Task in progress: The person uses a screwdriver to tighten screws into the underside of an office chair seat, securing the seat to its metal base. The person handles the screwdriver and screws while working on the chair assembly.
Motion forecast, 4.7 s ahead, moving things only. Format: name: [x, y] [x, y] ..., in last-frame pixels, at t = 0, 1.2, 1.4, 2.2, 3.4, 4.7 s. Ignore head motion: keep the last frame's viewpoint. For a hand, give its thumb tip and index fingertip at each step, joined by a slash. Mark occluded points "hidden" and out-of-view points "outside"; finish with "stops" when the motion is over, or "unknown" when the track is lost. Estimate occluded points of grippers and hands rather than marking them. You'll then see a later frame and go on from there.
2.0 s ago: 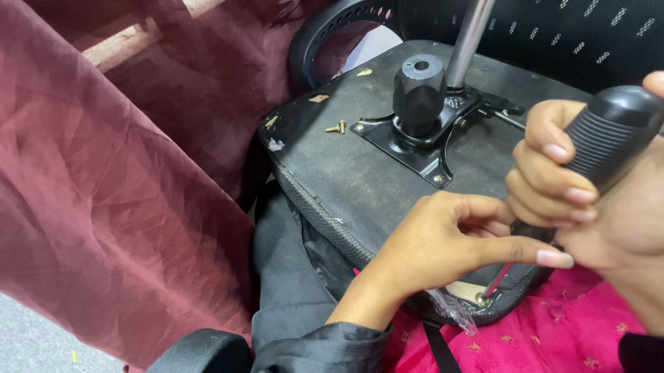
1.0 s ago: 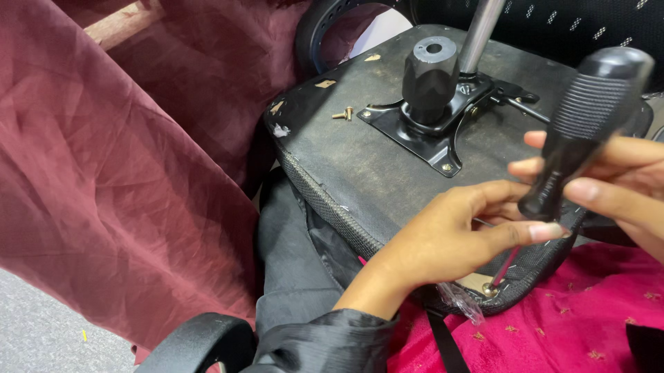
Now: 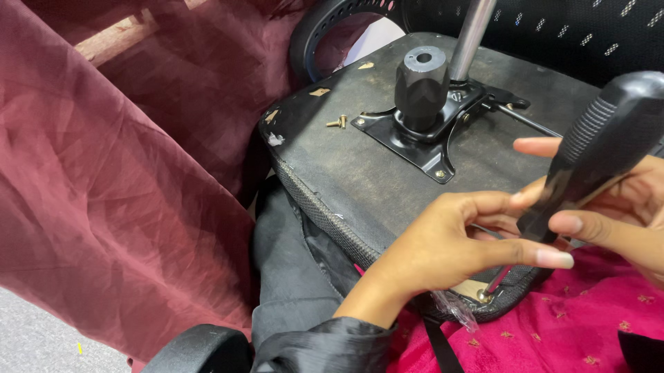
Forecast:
black-handled screwdriver: [571, 181] [570, 181] [565, 177] [576, 176] [546, 174] [575, 179]
left hand: [547, 260]/[546, 230] [547, 254]/[540, 212] [547, 254]/[541, 222] [549, 241]/[547, 215] [535, 241]/[531, 214] [543, 251]/[519, 246]
right hand: [552, 224]/[537, 152] [563, 228]/[533, 183] [536, 225]/[525, 197] [550, 227]/[531, 187] [546, 218]/[524, 172] [540, 230]/[529, 189]

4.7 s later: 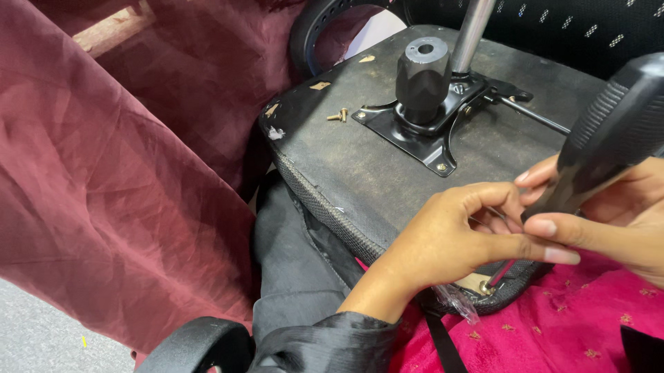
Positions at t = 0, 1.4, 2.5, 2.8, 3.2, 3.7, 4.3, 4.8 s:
black-handled screwdriver: [576, 176] [566, 194] [579, 202] [576, 203] [594, 200] [587, 199] [577, 200] [575, 191]
brass screw: [487, 287] [492, 295] [495, 295] stops
left hand: [544, 248]/[520, 244] [547, 265]/[507, 245] [554, 269]/[529, 250] [543, 264]/[550, 255] [534, 264]/[541, 244] [540, 270]/[540, 249] [537, 265]/[519, 245] [534, 256]/[537, 250]
right hand: [540, 227]/[529, 186] [534, 242]/[524, 183] [552, 240]/[536, 178] [561, 241]/[545, 192] [546, 246]/[542, 199] [574, 239]/[546, 165] [536, 251]/[531, 192] [565, 237]/[552, 143]

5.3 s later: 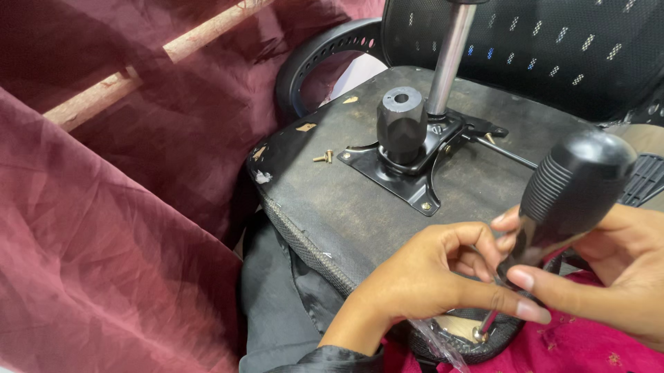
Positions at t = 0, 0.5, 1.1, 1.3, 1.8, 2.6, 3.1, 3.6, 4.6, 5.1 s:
black-handled screwdriver: [543, 233] [548, 229] [559, 237] [539, 231] [553, 230] [544, 224] [539, 226] [556, 223] stops
left hand: [520, 303]/[486, 283] [507, 294]/[516, 267] [503, 300]/[517, 278] [510, 300]/[512, 296] [512, 292]/[512, 273] [509, 291]/[513, 275] [508, 294]/[509, 271] [507, 290]/[510, 280] [513, 291]/[520, 268] [526, 285]/[506, 269]
right hand: [524, 280]/[515, 227] [536, 269]/[511, 205] [520, 283]/[515, 216] [526, 278]/[520, 210] [528, 278]/[511, 216] [536, 268]/[519, 198] [519, 274]/[510, 200] [517, 267]/[514, 204] [533, 268]/[508, 212] [526, 260]/[526, 200]

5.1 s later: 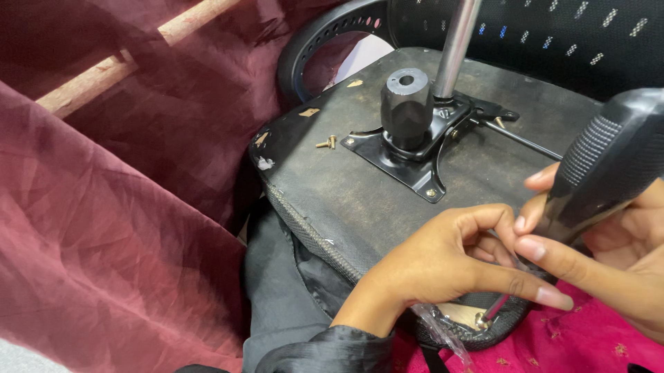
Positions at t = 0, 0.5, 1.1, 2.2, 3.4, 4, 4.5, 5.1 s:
black-handled screwdriver: [571, 207] [582, 215] [576, 216] [581, 204] [560, 193] [553, 190] [575, 204] [588, 214]
left hand: [537, 276]/[517, 259] [530, 291]/[538, 282] [528, 288]/[517, 274] [544, 283]/[519, 266] [532, 273]/[505, 246] [525, 270]/[518, 264] [526, 280]/[531, 256] [529, 280]/[535, 258]
right hand: [537, 250]/[539, 187] [557, 250]/[526, 201] [536, 261]/[526, 218] [550, 242]/[552, 168] [550, 228]/[568, 173] [563, 230]/[539, 197] [545, 244]/[544, 201] [573, 255]/[539, 196]

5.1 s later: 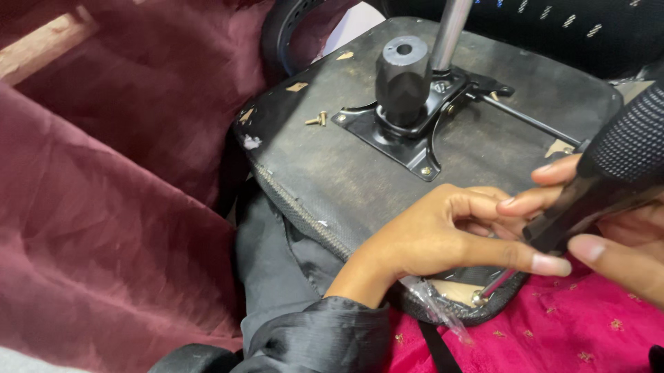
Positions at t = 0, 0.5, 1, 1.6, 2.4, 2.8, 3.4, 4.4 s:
black-handled screwdriver: [591, 194] [587, 187] [597, 183] [576, 170] [569, 176] [579, 187] [584, 206] [543, 172]
left hand: [530, 263]/[535, 240] [529, 258]/[527, 245] [523, 250]/[526, 240] [530, 242]/[531, 228] [510, 250]/[515, 210] [524, 253]/[527, 219] [533, 270]/[532, 235] [514, 241]/[518, 217]
right hand: [572, 237]/[539, 176] [552, 246]/[564, 186] [578, 223]/[555, 160] [571, 213]/[562, 147] [551, 219]/[530, 187] [562, 215]/[547, 154] [550, 239]/[567, 176] [561, 207]/[544, 157]

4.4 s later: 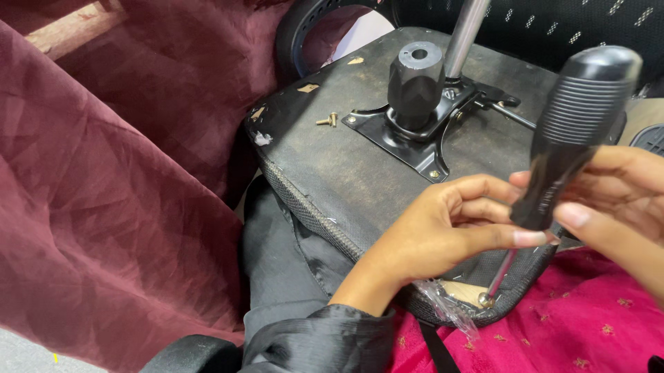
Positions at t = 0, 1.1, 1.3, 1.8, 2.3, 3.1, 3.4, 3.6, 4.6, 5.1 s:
black-handled screwdriver: [552, 174] [577, 179] [578, 179] [571, 179] [562, 180] [560, 176] [552, 178] [573, 183] [558, 181] [554, 186]
left hand: [524, 238]/[527, 217] [542, 258]/[537, 218] [545, 257]/[540, 217] [531, 252]/[537, 245] [528, 249]/[539, 233] [523, 243]/[525, 233] [528, 248]/[530, 234] [524, 253]/[515, 251] [518, 256]/[523, 239] [539, 264]/[513, 241]
right hand: [567, 209]/[552, 161] [566, 210]/[545, 156] [568, 221]/[537, 156] [574, 216]/[542, 150] [564, 223]/[542, 156] [545, 220]/[532, 174] [551, 217]/[535, 167] [540, 222]/[536, 190] [561, 215]/[527, 166] [548, 230]/[528, 169]

